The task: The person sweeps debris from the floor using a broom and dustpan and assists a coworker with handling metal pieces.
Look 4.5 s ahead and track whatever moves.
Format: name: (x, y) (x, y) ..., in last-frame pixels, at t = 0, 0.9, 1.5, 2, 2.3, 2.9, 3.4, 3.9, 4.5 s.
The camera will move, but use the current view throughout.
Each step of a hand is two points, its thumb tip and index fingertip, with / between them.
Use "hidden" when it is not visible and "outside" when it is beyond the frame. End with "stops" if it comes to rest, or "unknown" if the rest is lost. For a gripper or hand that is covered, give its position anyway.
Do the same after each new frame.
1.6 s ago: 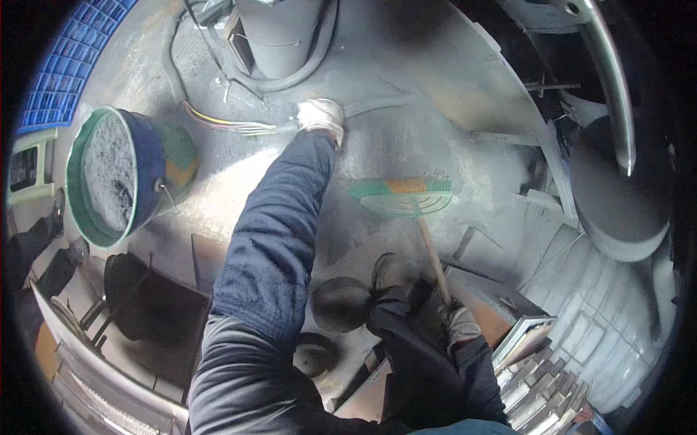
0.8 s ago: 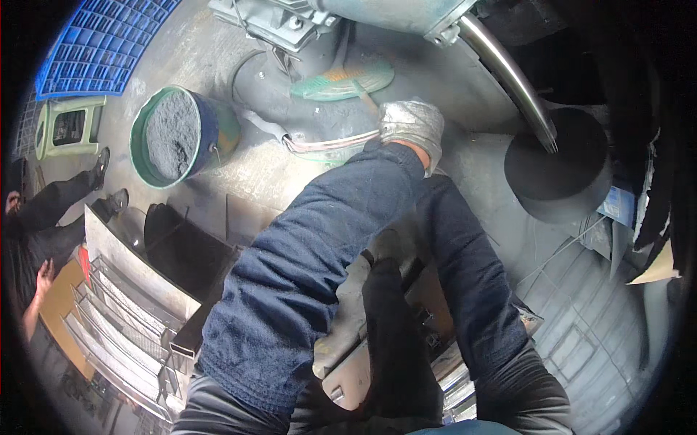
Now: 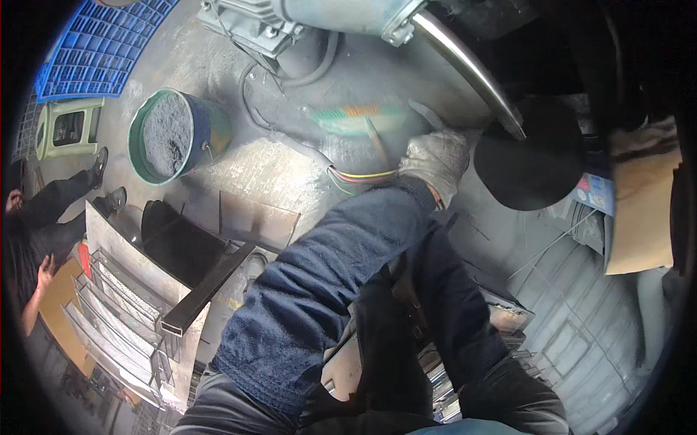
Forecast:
green broom with wooden handle: (374, 136) (375, 142) (346, 169) (480, 146) (425, 168) (490, 197) (428, 157) (465, 171) (382, 121)
gray corrugated cable with colored wires: (354, 177) (338, 196) (309, 197) (312, 160) (290, 177) (302, 192) (294, 188) (290, 220) (317, 246)
left hand: (451, 152)/(449, 154) (429, 167)/(426, 163) (404, 177)/(401, 165) (345, 140)/(340, 129) (320, 145)/(316, 141) (324, 166)/(324, 158) (370, 169)/(369, 163) (311, 209)/(309, 208) (358, 244)/(356, 238)
right hand: (400, 201)/(406, 194) (414, 203)/(419, 194) (410, 221)/(414, 213) (460, 194)/(466, 194) (439, 204)/(443, 204) (480, 212)/(477, 216) (450, 178)/(455, 182) (461, 237)/(459, 243) (409, 160)/(421, 162)

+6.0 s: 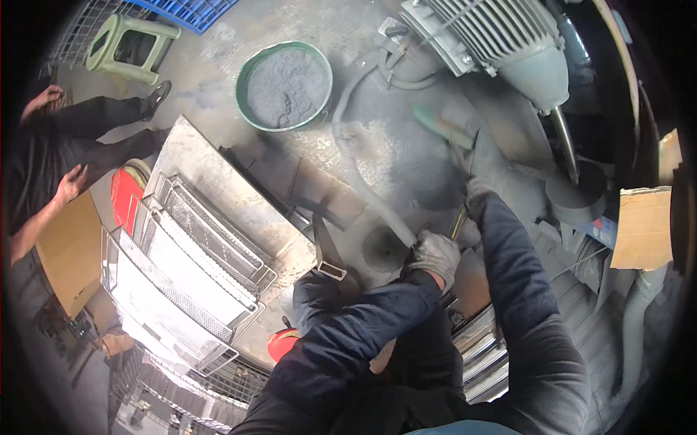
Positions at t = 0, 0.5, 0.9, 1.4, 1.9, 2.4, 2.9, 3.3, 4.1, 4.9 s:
green broom with wooden handle: (457, 154) (358, 153) (367, 75) (341, 100) (345, 68) (372, 127) (316, 73) (372, 144) (378, 193) (417, 148)
gray corrugated cable with colored wires: (425, 249) (441, 271) (443, 263) (431, 262) (448, 258) (429, 255) (425, 253) (437, 251) (423, 265) (412, 258)
left hand: (442, 251)/(438, 249) (465, 272)/(460, 268) (464, 274)/(458, 269) (461, 267)/(456, 264) (463, 247)/(466, 242) (454, 264)/(451, 260) (441, 246)/(446, 237) (463, 266)/(460, 261) (445, 278)/(442, 272) (439, 264)/(436, 262)
right hand: (467, 185)/(465, 185) (429, 183)/(423, 175) (406, 128)/(405, 109) (393, 135)/(381, 117) (384, 116)/(370, 93) (434, 177)/(420, 153) (348, 104)/(353, 95) (405, 170)/(416, 162) (416, 218)/(415, 212) (427, 177)/(432, 173)

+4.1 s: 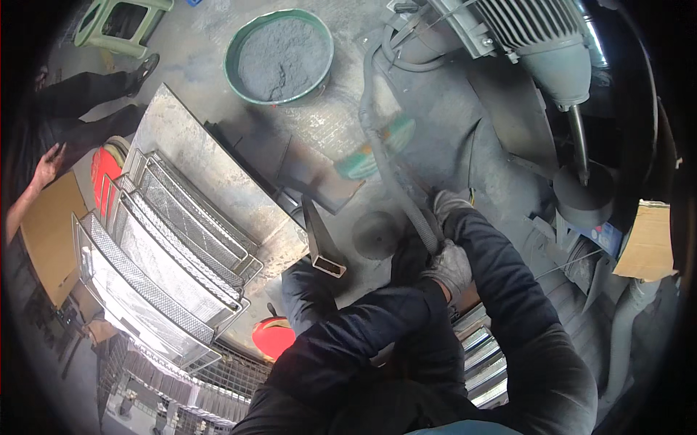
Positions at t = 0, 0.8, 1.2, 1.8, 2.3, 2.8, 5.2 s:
green broom with wooden handle: (397, 170) (445, 126) (456, 146) (468, 124) (472, 123) (481, 130) (455, 168)
gray corrugated cable with colored wires: (440, 256) (433, 248) (429, 250) (436, 243) (458, 245) (473, 244) (411, 197)
left hand: (462, 273)/(459, 265) (460, 258)/(456, 255) (452, 264)/(448, 264) (453, 263)/(450, 260) (471, 262)/(467, 261) (484, 264)/(481, 260) (348, 196)/(349, 186)
right hand: (436, 202)/(435, 195) (453, 159)/(458, 155) (464, 172)/(470, 172) (467, 131)/(469, 128) (475, 141)/(480, 140) (478, 147)/(483, 150) (454, 198)/(455, 203)

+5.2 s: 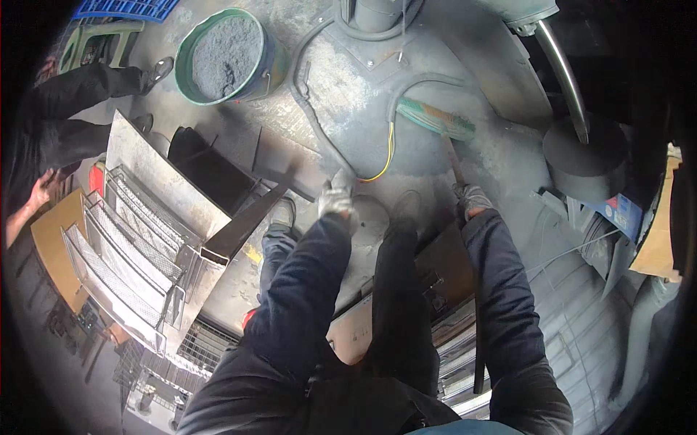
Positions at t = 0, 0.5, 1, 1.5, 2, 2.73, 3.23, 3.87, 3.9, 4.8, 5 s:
green broom with wooden handle: (452, 156) (479, 149) (508, 126) (477, 146) (472, 140) (448, 126) (474, 163) (474, 164) (476, 166) (516, 189) (502, 193)
gray corrugated cable with colored wires: (369, 179) (416, 155) (431, 58) (437, 79) (427, 64) (375, 58) stops
long-handled metal dustpan: (283, 181) (283, 181) (283, 181) (283, 181) (283, 181) (283, 181) (283, 181) (302, 183) (303, 184) (402, 153) (405, 152)
left hand: (340, 187)/(343, 178) (396, 168)/(402, 162) (418, 78)/(413, 76) (406, 104)/(405, 100) (335, 90)/(340, 86) (390, 133)/(388, 106) (304, 226)/(312, 222) (306, 214)/(303, 202) (308, 215)/(305, 203) (443, 198)/(435, 181) (457, 196)/(450, 181)
right hand: (451, 187)/(455, 194) (499, 201)/(490, 201) (520, 186)/(512, 185) (482, 201)/(482, 201) (475, 200)/(476, 194) (448, 171)/(451, 174) (482, 207)/(481, 208) (467, 203)/(478, 197) (472, 206)/(483, 198) (516, 226)/(523, 222) (504, 184)/(511, 189)

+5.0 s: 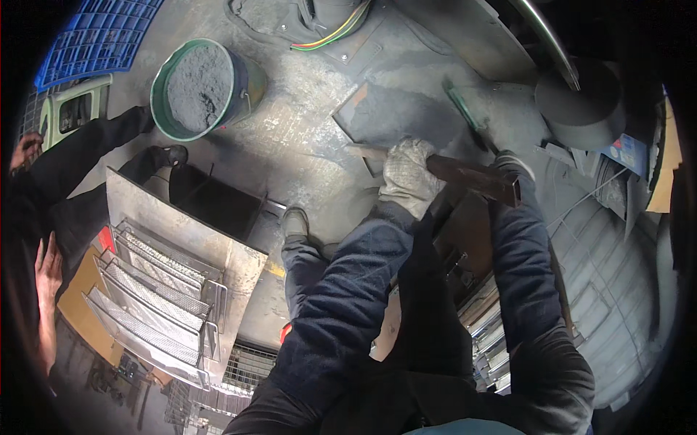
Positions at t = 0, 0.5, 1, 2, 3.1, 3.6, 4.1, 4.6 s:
green broom with wooden handle: (488, 144) (438, 136) (401, 133) (388, 134) (492, 162) (501, 170) stops
long-handled metal dustpan: (372, 141) (368, 139) (352, 149) (328, 163) (455, 218) (569, 238) hidden (179, 107)
left hand: (443, 166)/(432, 152) (442, 164)/(435, 152) (428, 170)/(419, 153) (411, 174)/(404, 158) (367, 252)/(349, 240) (380, 289)/(345, 292) (228, 346)/(188, 345) unknown
right hand: (487, 135)/(495, 137) (435, 135)/(440, 131) (438, 168)/(442, 164) (442, 169)/(442, 160) (515, 204)/(513, 203) (520, 217)/(520, 209) (419, 160)/(422, 138) (340, 149)/(345, 135)

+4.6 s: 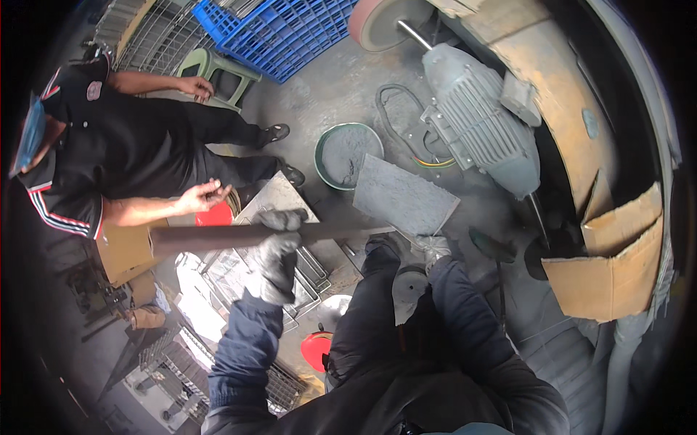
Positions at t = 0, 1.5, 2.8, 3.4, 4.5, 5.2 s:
green broom with wooden handle: (501, 283) (501, 283) (501, 283) (500, 287) (360, 235) (406, 221)
long-handled metal dustpan: (397, 213) (363, 157) (459, 284) (429, 292) (396, 320) (389, 296)
left hand: (293, 229)/(281, 234) (222, 137)/(231, 142) (389, 258)/(389, 252) (393, 295)/(385, 287) (398, 326)/(399, 323) (387, 313)/(390, 310)
right hand: (415, 238)/(419, 231) (392, 131)/(394, 131) (458, 283)/(462, 275) (497, 343)/(506, 338) (393, 258)/(394, 252) (444, 275)/(446, 273)

